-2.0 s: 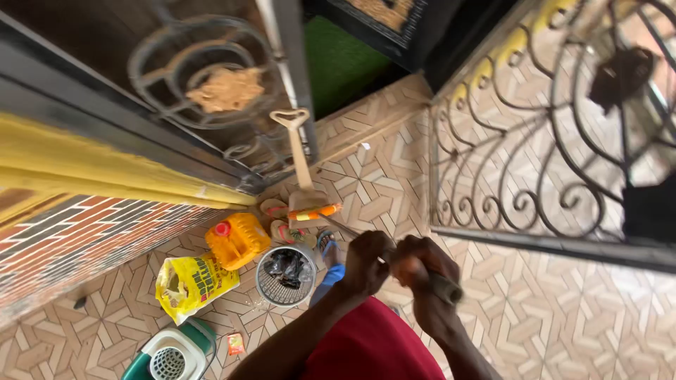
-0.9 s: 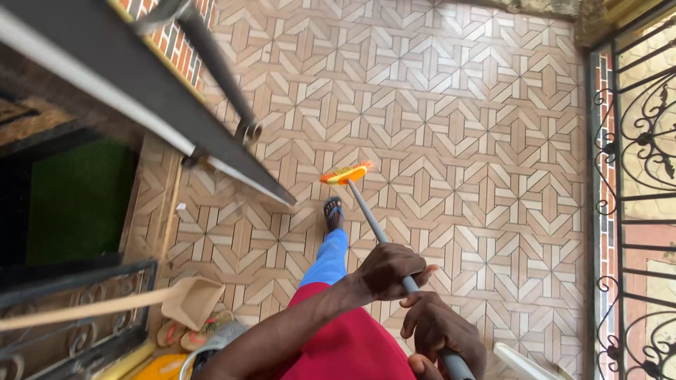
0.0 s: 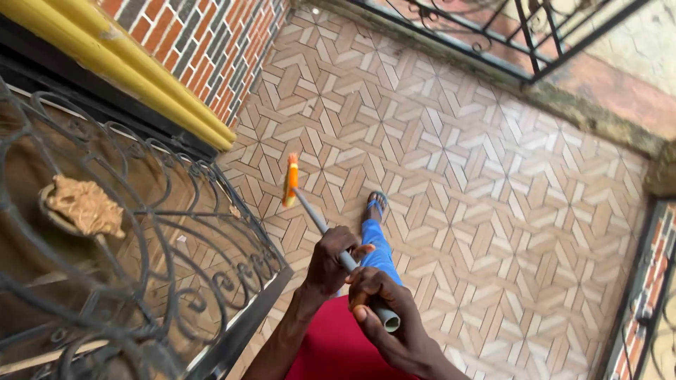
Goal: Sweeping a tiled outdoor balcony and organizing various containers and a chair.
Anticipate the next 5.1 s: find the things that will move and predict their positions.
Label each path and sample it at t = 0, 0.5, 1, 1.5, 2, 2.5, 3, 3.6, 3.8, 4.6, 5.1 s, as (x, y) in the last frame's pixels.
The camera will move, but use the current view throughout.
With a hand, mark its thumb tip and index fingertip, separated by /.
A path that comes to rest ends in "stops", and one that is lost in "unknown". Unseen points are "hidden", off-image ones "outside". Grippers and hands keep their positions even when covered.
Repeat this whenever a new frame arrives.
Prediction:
orange broom with grey handle: (320, 223) (357, 42) outside outside outside outside outside outside outside outside outside
left hand: (374, 249)/(354, 252) (413, 83)/(392, 97) outside outside outside outside outside outside outside outside outside
right hand: (358, 303)/(364, 301) (444, 37)/(445, 75) outside outside outside outside outside outside outside outside outside

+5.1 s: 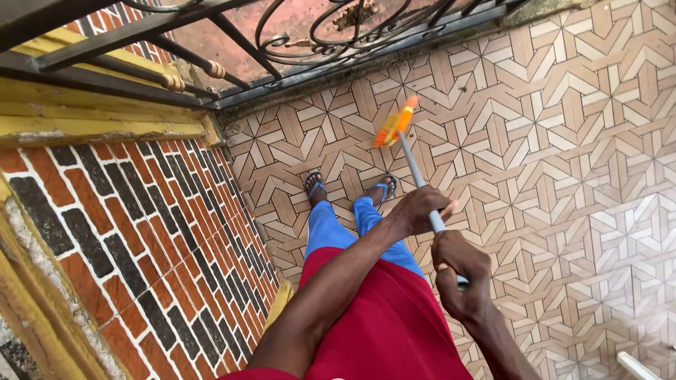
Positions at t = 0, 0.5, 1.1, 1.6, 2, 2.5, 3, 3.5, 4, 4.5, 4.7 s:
orange broom with grey handle: (417, 176) (281, 183) (343, 153) (405, 164) (515, 174) (588, 174) (599, 94) outside (624, 128) outside (643, 82)
left hand: (453, 210)/(439, 214) (338, 183)/(330, 195) (395, 178)/(385, 184) (439, 205)/(429, 206) (518, 226)/(508, 224) (571, 228)/(551, 227) (578, 149)/(565, 148) (651, 192)/(638, 184) (580, 186)/(570, 179) (640, 201)/(621, 192) (603, 149)/(586, 150)
right hand: (443, 265)/(447, 269) (347, 210)/(333, 219) (404, 203)/(389, 208) (482, 250)/(462, 263) (575, 250)/(564, 262) outside/(673, 285) (675, 152)/(652, 162) outside outside/(674, 199) outside outside

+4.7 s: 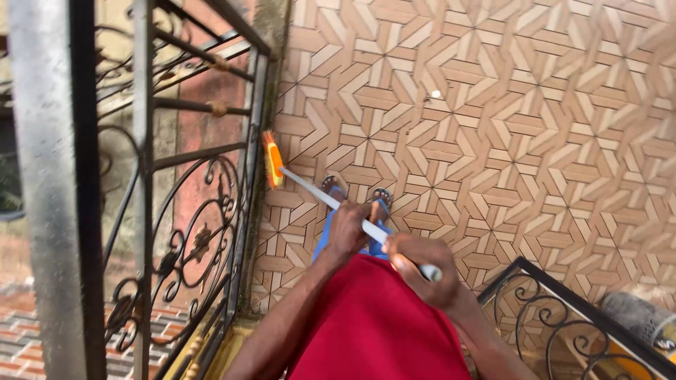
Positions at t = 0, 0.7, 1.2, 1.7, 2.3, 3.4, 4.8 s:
orange broom with grey handle: (326, 198) (372, 132) (325, 92) (380, 10) outside outside outside
left hand: (379, 209)/(373, 220) (418, 164)/(401, 173) (382, 119)/(368, 130) (426, 48)/(419, 48) outside/(498, 6) outside outside
right hand: (399, 255)/(405, 267) (403, 195)/(402, 215) (398, 121)/(403, 132) outside/(467, 0) outside outside outside

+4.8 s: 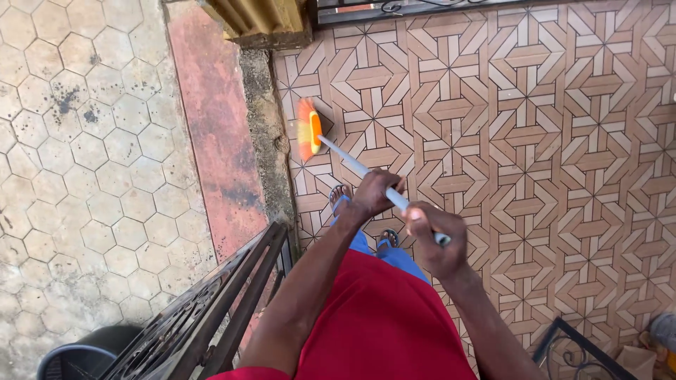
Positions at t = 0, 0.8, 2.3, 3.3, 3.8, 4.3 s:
orange broom with grey handle: (358, 167) (352, 73) outside outside outside outside
left hand: (405, 184)/(395, 190) (389, 109)/(376, 118) outside/(543, 4) (634, 57)/(607, 58) (525, 52)/(521, 47) (612, 61)/(592, 59)
right hand: (410, 217)/(406, 228) (407, 110)/(410, 126) outside outside outside/(606, 10) outside

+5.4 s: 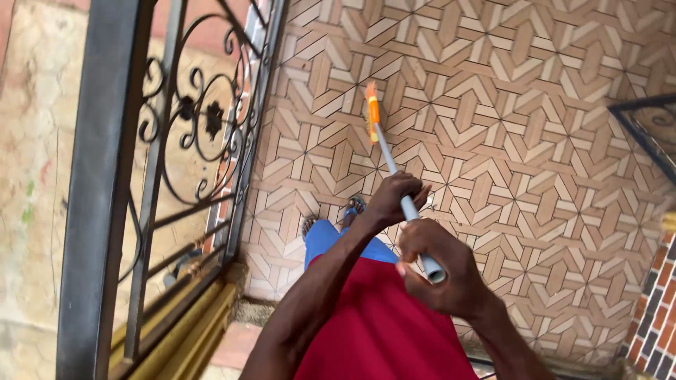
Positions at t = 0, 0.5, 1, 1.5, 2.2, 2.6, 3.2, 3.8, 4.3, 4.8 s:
orange broom with grey handle: (391, 164) (388, 203) (362, 238) (386, 131) (391, 243) (455, 160) (454, 284) (520, 194) (515, 294) (588, 188)
left hand: (430, 189)/(412, 198) (406, 220)/(403, 213) (367, 210)/(358, 214) (388, 108)/(366, 116) (385, 228)/(383, 224) (456, 176)/(456, 178) (479, 279)/(478, 276) (533, 234)/(535, 231) (537, 279)/(539, 278) (641, 196)/(644, 198)
right hand: (402, 260)/(419, 266) (400, 188)/(385, 187) (344, 225)/(339, 225) (349, 113)/(342, 114) (368, 226)/(365, 228) (412, 136)/(403, 138) (420, 255)/(415, 256) (467, 165)/(461, 167) (477, 268)/(471, 266) (530, 157)/(524, 161)

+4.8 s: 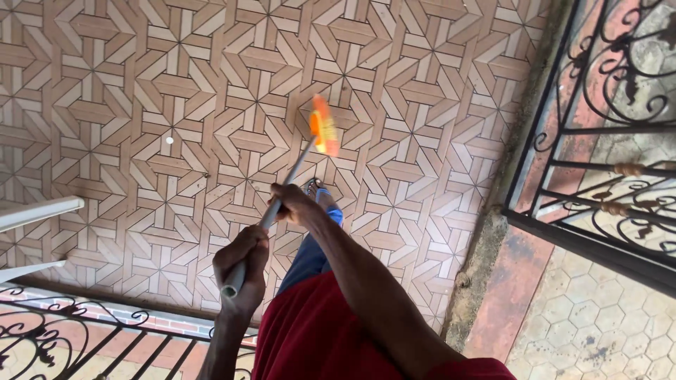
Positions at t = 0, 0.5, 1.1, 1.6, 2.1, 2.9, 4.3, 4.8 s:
orange broom with grey handle: (288, 178) (387, 140) (320, 76) (488, 27) outside outside outside outside
left hand: (268, 245)/(269, 247) (361, 195)/(349, 198) (349, 101)/(353, 106) (470, 32)/(471, 27) outside outside outside outside
right hand: (270, 190)/(274, 197) (365, 157)/(367, 162) (302, 117)/(306, 127) (442, 71)/(442, 78) (348, 7)/(354, 15) outside outside outside

